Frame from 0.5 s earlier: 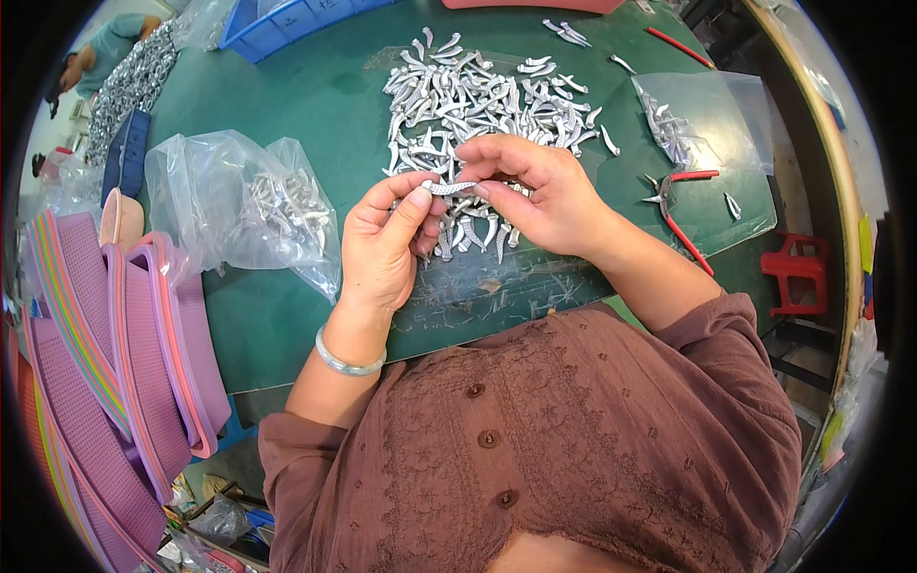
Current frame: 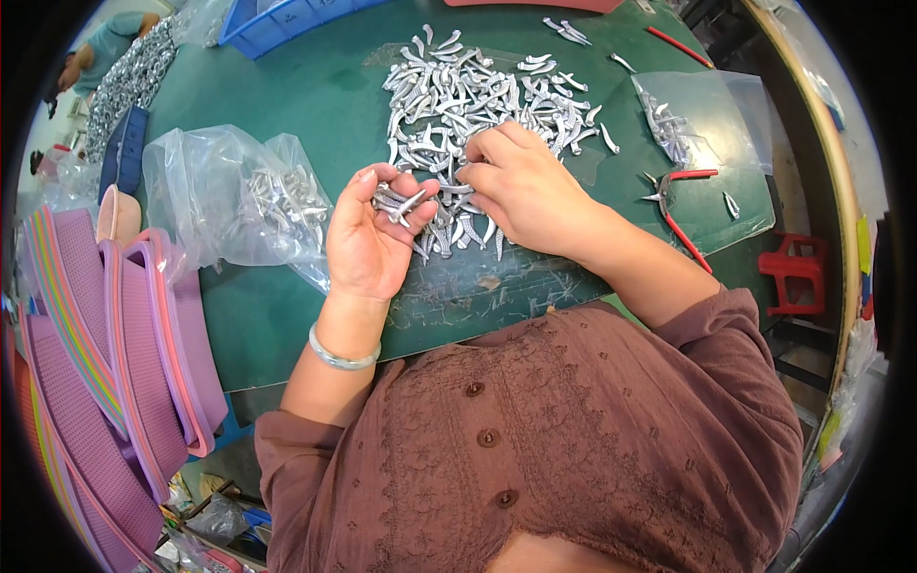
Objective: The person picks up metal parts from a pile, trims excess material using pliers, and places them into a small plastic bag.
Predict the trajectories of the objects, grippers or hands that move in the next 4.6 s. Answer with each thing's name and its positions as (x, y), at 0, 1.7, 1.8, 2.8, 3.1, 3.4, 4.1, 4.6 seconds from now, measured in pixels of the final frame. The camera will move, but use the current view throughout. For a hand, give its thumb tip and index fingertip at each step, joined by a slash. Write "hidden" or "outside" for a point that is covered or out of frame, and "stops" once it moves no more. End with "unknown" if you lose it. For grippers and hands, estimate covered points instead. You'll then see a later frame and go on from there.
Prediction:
curved silver metal part: (454, 189) (598, 70) (649, 57) (744, 111) (758, 121) (759, 121) (740, 107) (496, 177)
left hand: (371, 173)/(391, 168) (393, 196)/(416, 194) (395, 197)/(418, 194) (169, 173)/(179, 164) (195, 178)/(209, 159) (175, 191)/(188, 173) (162, 205)/(165, 179) (472, 187)/(484, 191)
right hand: (481, 197)/(474, 184) (615, 106)/(612, 79) (664, 98)/(665, 73) (759, 122)/(760, 103) (759, 130)/(762, 115) (761, 134)/(763, 117) (747, 128)/(750, 116) (515, 183)/(506, 153)

